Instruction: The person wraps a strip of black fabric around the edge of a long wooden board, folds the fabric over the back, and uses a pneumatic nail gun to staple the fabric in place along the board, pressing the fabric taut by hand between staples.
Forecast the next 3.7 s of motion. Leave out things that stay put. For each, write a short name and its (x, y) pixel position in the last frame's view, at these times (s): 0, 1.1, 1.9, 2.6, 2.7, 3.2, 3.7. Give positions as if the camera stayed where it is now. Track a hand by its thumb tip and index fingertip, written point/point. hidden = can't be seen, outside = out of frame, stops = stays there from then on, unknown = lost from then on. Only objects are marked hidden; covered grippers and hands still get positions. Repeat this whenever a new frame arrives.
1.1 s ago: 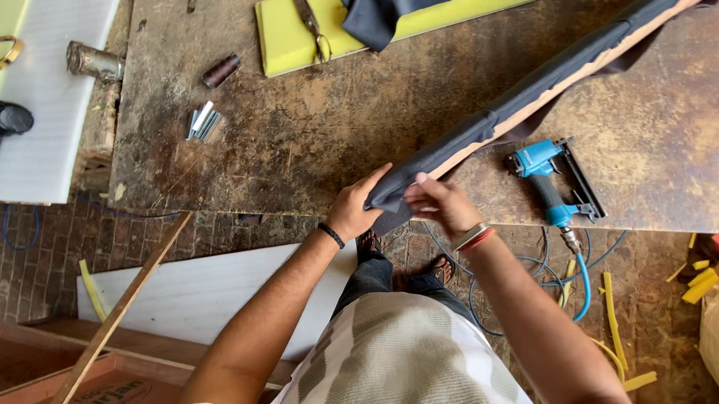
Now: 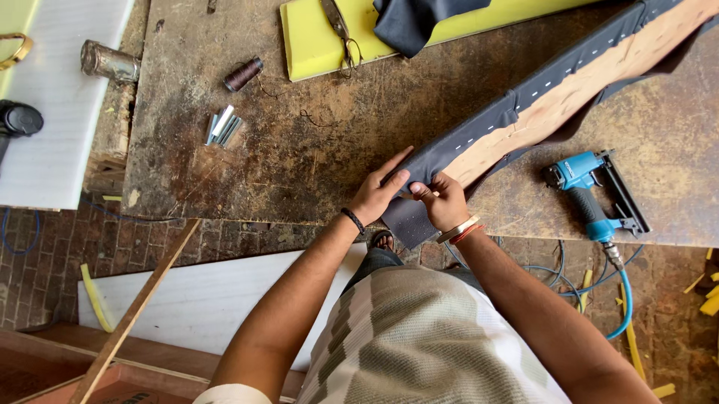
long wooden board wrapped in black fabric: (562, 92) (545, 114) (556, 111) (566, 109) (563, 111) (561, 101) (635, 87)
blue pneumatic nail gun: (589, 191) (451, 232) (475, 220) (481, 205) (472, 207) (499, 200) (618, 194)
left hand: (408, 173)/(409, 143) (410, 199)/(417, 152) (443, 177)/(451, 139) (435, 185)/(455, 131) (425, 191)/(454, 131) (406, 199)/(424, 147) (436, 234)/(447, 183)
right hand: (412, 186)/(413, 183) (442, 254)/(450, 241) (464, 239)/(474, 236) (470, 230)/(484, 230) (465, 231)/(478, 231) (487, 223)/(500, 220) (647, 147)/(682, 93)

